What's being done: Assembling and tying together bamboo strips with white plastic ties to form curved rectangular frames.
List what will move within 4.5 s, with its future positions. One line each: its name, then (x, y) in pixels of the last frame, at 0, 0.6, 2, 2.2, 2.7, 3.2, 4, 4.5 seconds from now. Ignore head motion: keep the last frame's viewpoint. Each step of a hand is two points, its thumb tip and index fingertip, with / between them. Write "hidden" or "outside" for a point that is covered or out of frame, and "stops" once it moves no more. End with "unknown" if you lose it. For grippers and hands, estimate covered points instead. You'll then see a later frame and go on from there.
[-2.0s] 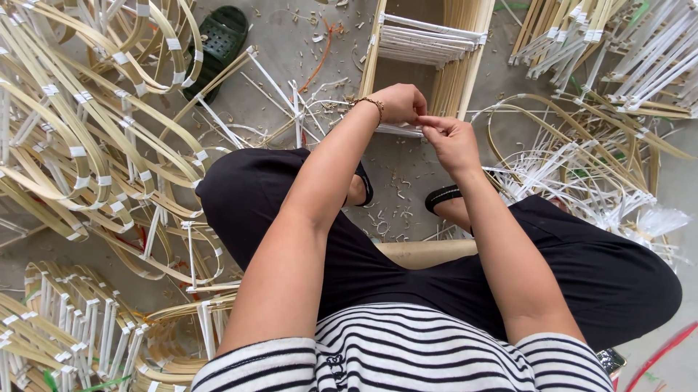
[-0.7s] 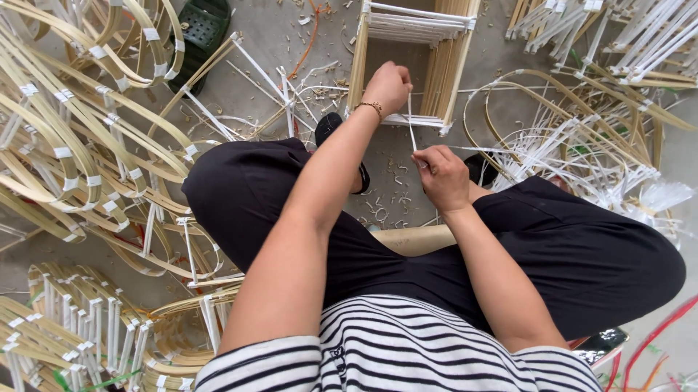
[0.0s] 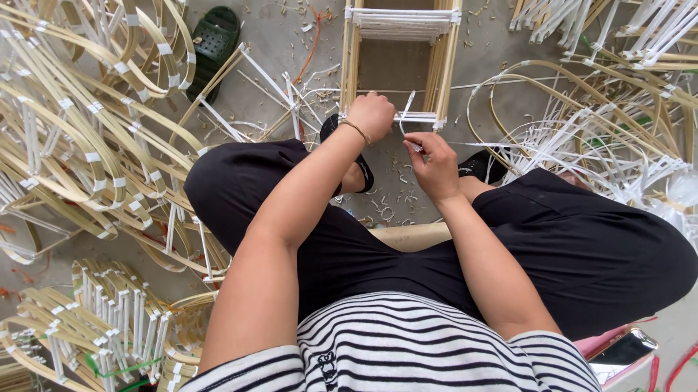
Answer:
white plastic tie: (405, 118) (367, 101) (383, 143) (383, 144) (416, 118) (392, 118) (394, 129) (403, 128)
left hand: (391, 126)/(385, 117) (368, 76)/(371, 86) (397, 111)/(394, 115) (399, 111)/(398, 114) (410, 126)/(412, 126) (393, 109)/(398, 98) (394, 123)/(400, 120) (404, 132)/(405, 129)
right hand: (406, 144)/(409, 136) (362, 116)/(355, 127) (385, 152)/(383, 167) (388, 157)/(387, 171) (423, 105)/(415, 107) (394, 120)/(390, 121) (400, 131)/(398, 126) (406, 130)/(412, 125)

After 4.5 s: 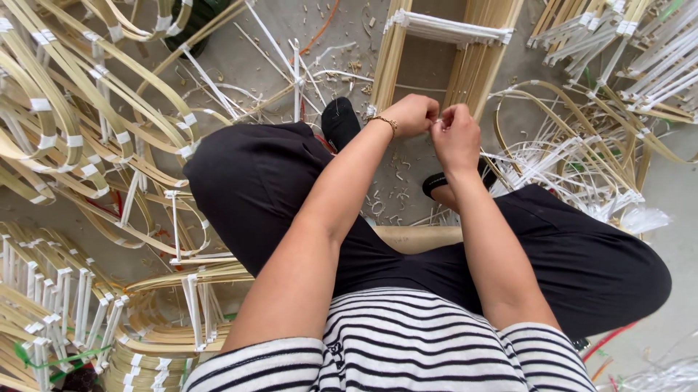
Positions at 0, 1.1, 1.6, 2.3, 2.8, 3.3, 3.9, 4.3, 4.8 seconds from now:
stack of arched bamboo frames: (449, 30) (449, 30) (477, 10) (488, 54) (584, 145) (584, 145) (584, 145) (584, 145) (463, 113)
white plastic tie: (435, 122) (474, 211) stops
white plastic tie: hidden hidden hidden hidden hidden (534, 171) (586, 250) (595, 197) (375, 22)
left hand: (429, 124)/(430, 120) (409, 67)/(376, 50) (384, 90)/(381, 91) (415, 132)/(392, 140) (269, 93)/(247, 82) (464, 181)/(483, 143) (526, 233)/(529, 225) (598, 197)/(580, 189) (373, 22)/(373, 25)
right hand: (437, 124)/(445, 120) (489, 94)/(504, 96) (468, 103)/(474, 109) (497, 117)/(512, 115) (566, 188)/(566, 187) (582, 218)/(576, 216) (626, 267)/(633, 261) (593, 208)/(586, 183) (458, 54)/(462, 56)

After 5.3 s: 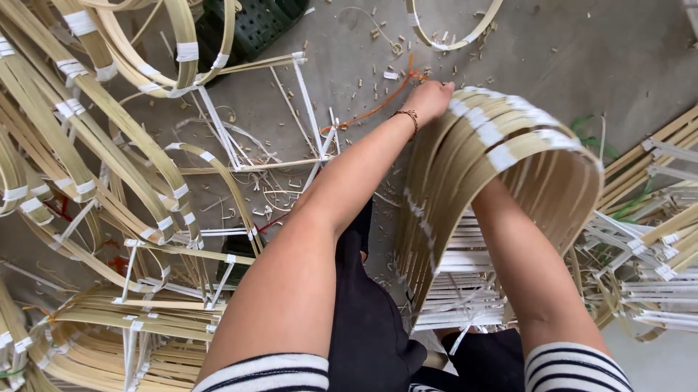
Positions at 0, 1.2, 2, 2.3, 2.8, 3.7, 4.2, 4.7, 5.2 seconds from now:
stack of arched bamboo frames: (485, 218) (461, 244) stops
white plastic tie: hidden (445, 193) (462, 145) (458, 137) (469, 127) (492, 133) (475, 131) (454, 130) (490, 131)
left hand: (451, 84)/(442, 96) (452, 30)/(442, 34) (480, 146)/(482, 139) (497, 156)/(500, 130) (465, 150)/(473, 138) (490, 133)/(485, 132) (485, 113)/(484, 121) (475, 86)/(468, 99) (481, 150)/(486, 144)
right hand: (475, 134)/(478, 131) (459, 229)/(455, 229) (483, 136)/(478, 127) (485, 141)/(477, 137) (490, 142)/(480, 134) (485, 148)/(497, 153) (495, 158)/(495, 159) (471, 173)/(464, 181) (500, 151)/(503, 138)

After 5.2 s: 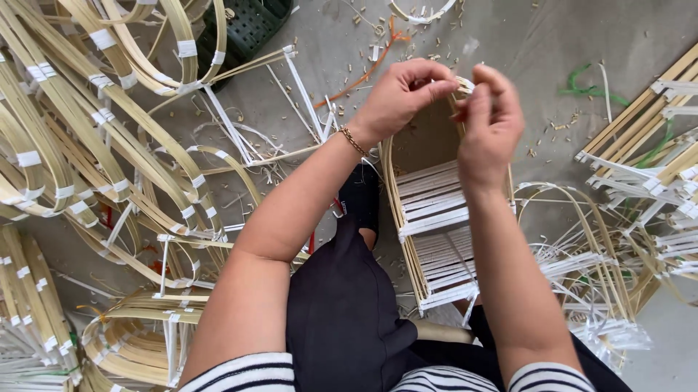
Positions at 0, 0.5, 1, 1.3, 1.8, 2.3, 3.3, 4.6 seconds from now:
stack of arched bamboo frames: (445, 198) (445, 198) (445, 198) (445, 198) (445, 198) (445, 198) (509, 127) outside
white plastic tie: (465, 83) (438, 77) (439, 76) (439, 78) (465, 77) (441, 74) outside hidden
left hand: (452, 95)/(456, 90) (431, 86)/(458, 58) (435, 66)/(439, 50) (441, 85)/(443, 78) (447, 70)/(452, 63) (422, 65)/(420, 61) (448, 144)/(452, 108) (373, 112)/(367, 90)
right hand: (468, 91)/(468, 78) (446, 74)/(444, 78) (442, 88)/(439, 81) (452, 92)/(455, 85) (453, 72)/(460, 72) (450, 93)/(455, 93) (521, 166)/(549, 139) outside

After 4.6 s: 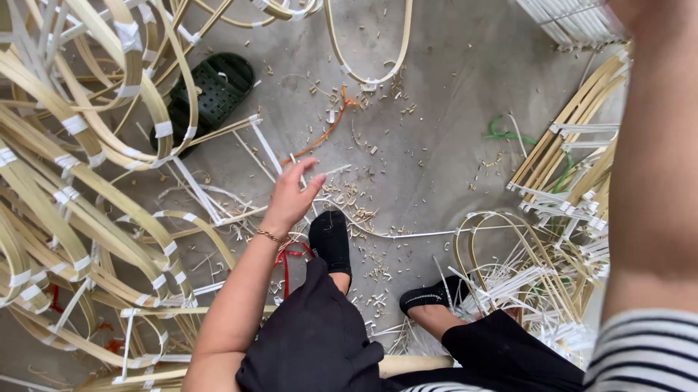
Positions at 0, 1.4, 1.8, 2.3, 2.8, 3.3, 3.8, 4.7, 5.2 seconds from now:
arched bamboo frame with white crossbars: hidden outside (657, 310) (568, 108) (568, 215) (472, 196) (367, 140) (443, 188) (433, 175)
arched bamboo frame with white crossbars: hidden hidden hidden hidden hidden (539, 282) (491, 194) (534, 218) (429, 166)
right hand: outside (555, 360)/outside (568, 315)/(542, 287) (565, 263)/(621, 241) (520, 253)/(545, 216) (568, 259)/(573, 234) (429, 212)/(444, 187) (655, 249)/(634, 256) (444, 213)/(472, 195)

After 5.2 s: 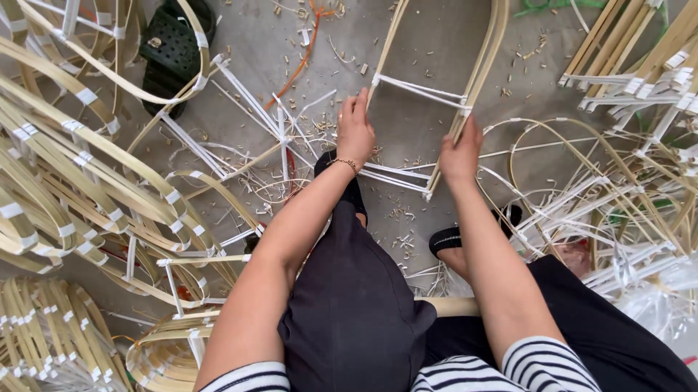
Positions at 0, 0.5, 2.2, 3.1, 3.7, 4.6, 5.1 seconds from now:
arched bamboo frame with white crossbars: (421, 94) (427, 87) (401, 115) (427, 91) (425, 91) (397, 118) (397, 118)
arched bamboo frame with white crossbars: (423, 87) (427, 85) (400, 112) (428, 88) (426, 89) (398, 114) (398, 114)
arched bamboo frame with white crossbars: hidden hidden (346, 108) (429, 86) (427, 86) (399, 110) (399, 110)
left hand: (369, 116)/(368, 88) (371, 115)/(369, 87) (235, 79)/(122, 26) (372, 117)/(365, 85) (373, 118)/(367, 85) unknown
right hand: (452, 135)/(477, 107) (460, 128)/(483, 94) (411, 135)/(396, 129) (465, 128)/(480, 104) (463, 129)/(479, 105) (488, 115)/(505, 91) (413, 146)/(419, 105)

